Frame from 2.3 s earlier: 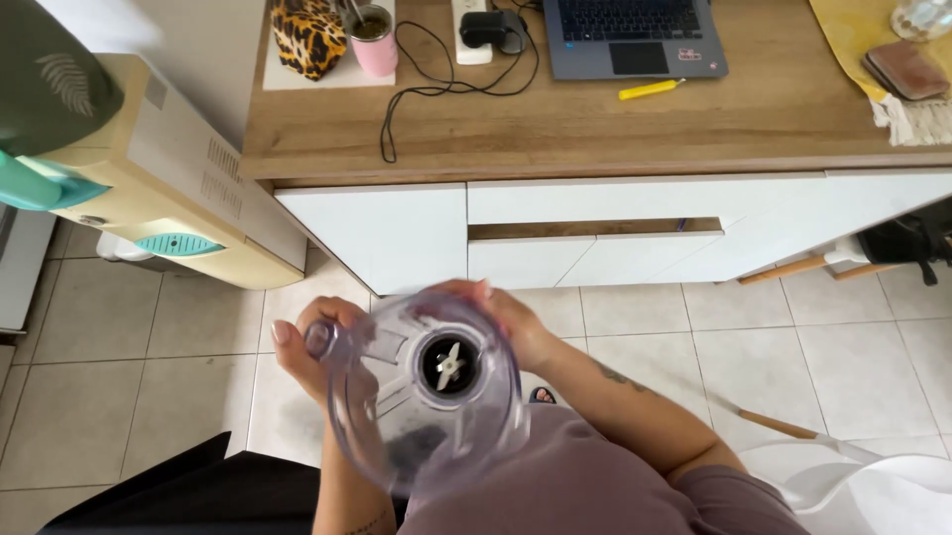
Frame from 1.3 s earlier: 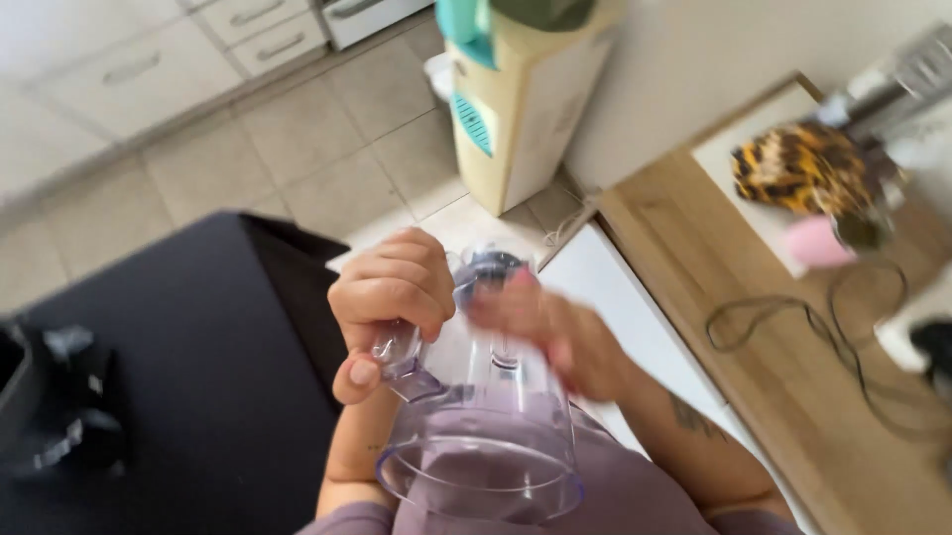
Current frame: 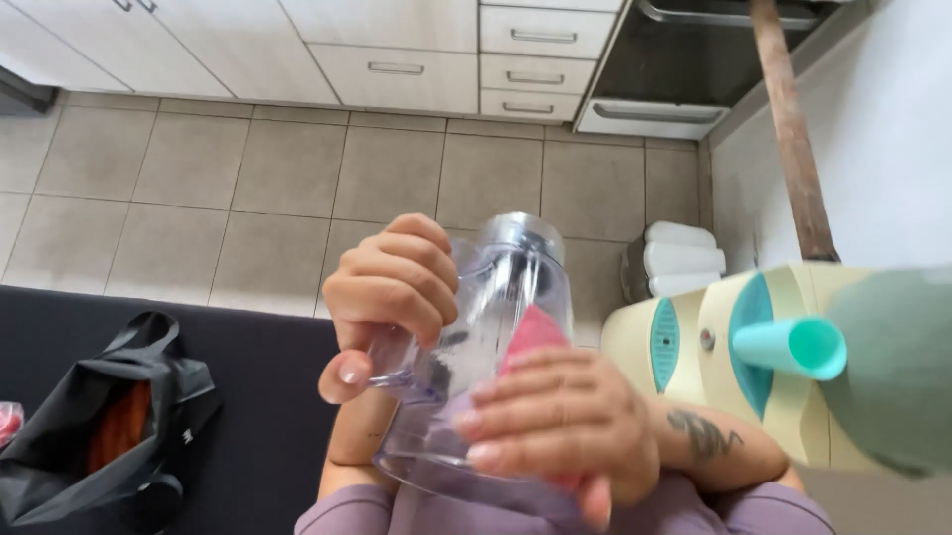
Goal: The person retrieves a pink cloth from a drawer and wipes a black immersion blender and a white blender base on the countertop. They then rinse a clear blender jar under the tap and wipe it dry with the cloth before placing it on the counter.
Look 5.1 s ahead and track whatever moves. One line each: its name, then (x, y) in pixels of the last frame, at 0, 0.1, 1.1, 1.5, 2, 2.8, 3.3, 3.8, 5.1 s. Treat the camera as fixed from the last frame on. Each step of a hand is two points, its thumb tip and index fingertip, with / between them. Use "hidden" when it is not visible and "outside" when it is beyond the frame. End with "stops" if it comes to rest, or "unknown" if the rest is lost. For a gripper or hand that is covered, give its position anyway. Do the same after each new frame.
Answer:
clear plastic blender jar: (479, 372) (516, 229) outside outside outside outside outside outside outside
pink cloth: (535, 345) (545, 155) outside outside outside outside outside outside outside
left hand: (355, 362)/(428, 343) (423, 193)/(462, 218) outside outside outside outside outside outside outside
right hand: (605, 524)/(480, 457) (592, 220)/(512, 207) outside outside outside outside outside outside outside

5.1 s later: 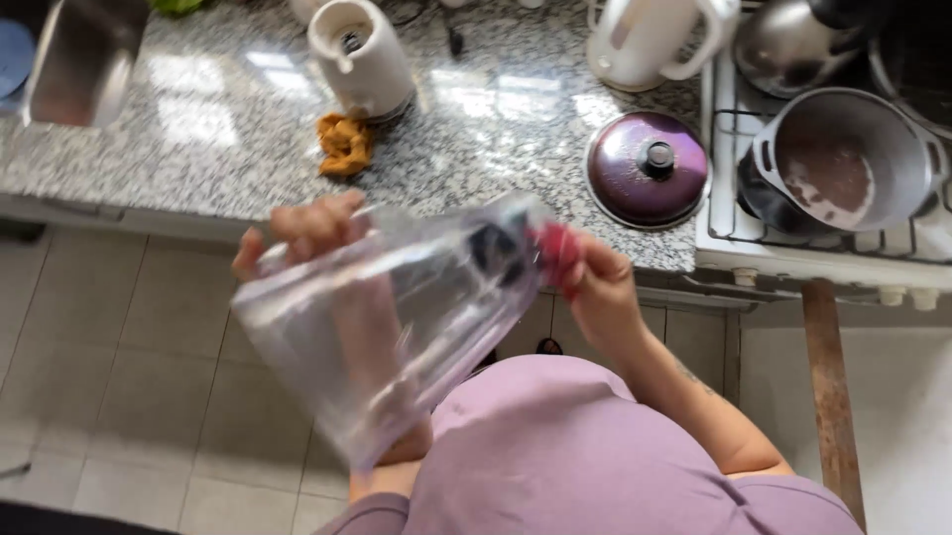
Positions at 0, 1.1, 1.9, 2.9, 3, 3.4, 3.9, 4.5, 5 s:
clear plastic blender jar: (390, 315) (481, 293) (476, 255) (345, 143) (327, 133) (256, 115) (241, 132) (262, 121) (264, 121)
pink cloth: (556, 254) (658, 246) (510, 245) (474, 53) (400, 75) (352, 154) (334, 176) (319, 147) (318, 197)
left hand: (250, 246)/(308, 267) (342, 214)/(408, 244) (460, 296)/(421, 264) (353, 192)/(297, 178) (344, 185)/(285, 167) (254, 147)/(268, 162) (227, 159)/(235, 183) (242, 159)/(251, 183) (248, 160)/(252, 185)
right hand: (579, 268)/(574, 286) (690, 218)/(682, 207) (512, 232)/(493, 215) (494, 53)/(497, 42) (429, 82)/(420, 78) (365, 178)/(333, 172) (336, 209)/(312, 198) (319, 171)/(309, 166) (317, 201)/(314, 217)

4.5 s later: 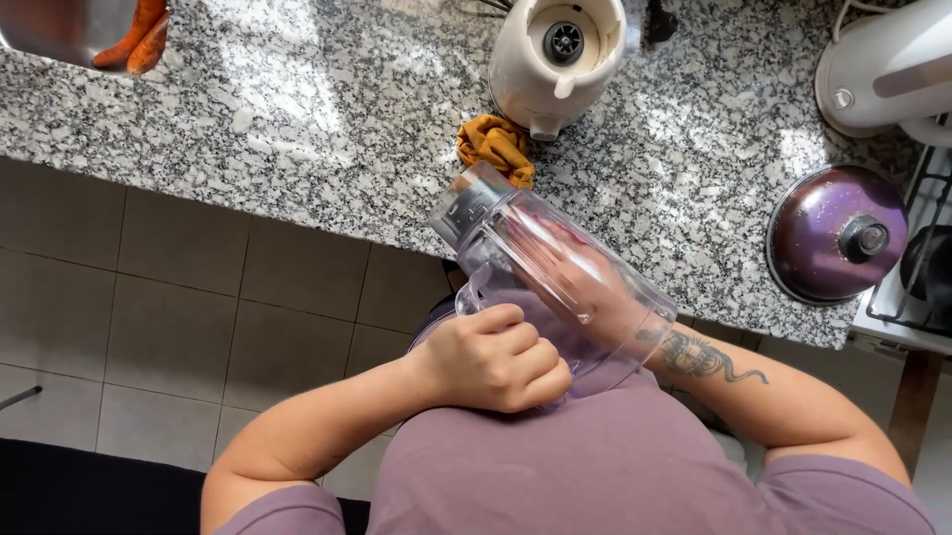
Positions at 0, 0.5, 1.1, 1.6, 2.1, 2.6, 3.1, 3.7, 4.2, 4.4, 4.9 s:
clear plastic blender jar: (553, 275) (555, 274) (547, 285) (541, 275) (561, 277) (553, 263) (614, 94) (718, 128) (608, 177) (611, 152) (664, 152)
pink cloth: (538, 233) (526, 293) (499, 273) (567, 311) (581, 331) (589, 315) (652, 159) (742, 150) (710, 151) (700, 131) (704, 148)
left hand: (557, 360)/(541, 369) (561, 358)/(540, 369) (545, 335)/(532, 364) (562, 338)/(534, 344) (562, 335)/(531, 341) (543, 313)/(532, 317) (579, 232)/(588, 250) (642, 200)/(630, 1) (732, 162)/(705, 100) (700, 148)/(739, 99) (691, 115)/(748, 58)
right hand: (545, 275)/(518, 252) (535, 310)/(512, 312) (536, 326)/(503, 294) (559, 338)/(550, 340) (573, 357)/(571, 354) (585, 310)/(573, 303) (681, 192)/(672, 112) (670, 215)/(660, 186) (659, 196)/(645, 189) (672, 160)/(660, 161) (667, 269)/(637, 184)

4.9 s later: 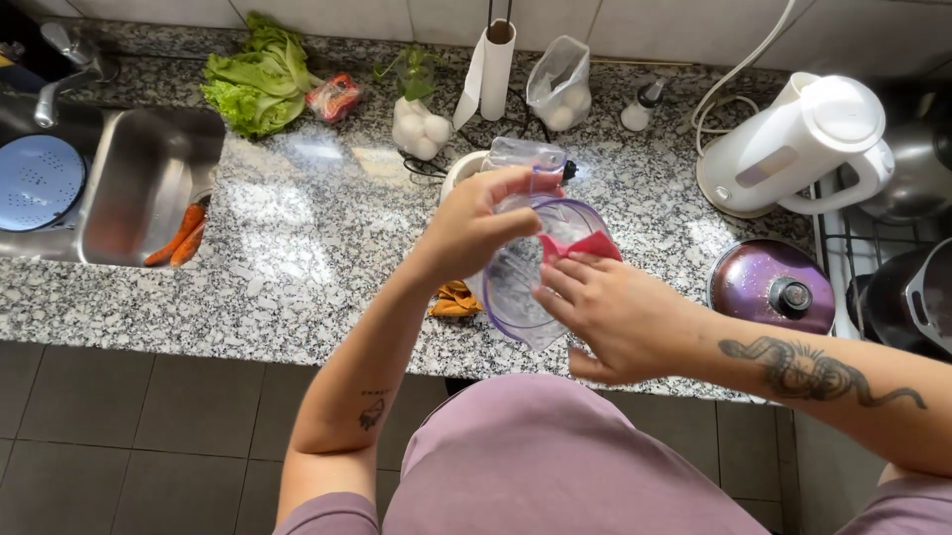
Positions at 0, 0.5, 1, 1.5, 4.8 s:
clear plastic blender jar: (535, 256) (564, 240) (528, 217) (405, 214) (393, 207)
pink cloth: (580, 248) (544, 222) (517, 218) (603, 273) (595, 269)
left hand: (541, 230)/(571, 192) (555, 237)/(573, 174) (517, 245)/(518, 161) (358, 233)/(321, 145) (354, 204)/(353, 185)
right hand: (582, 342)/(542, 281) (513, 269)/(497, 255) (483, 259)/(480, 268) (605, 273)/(591, 268) unknown

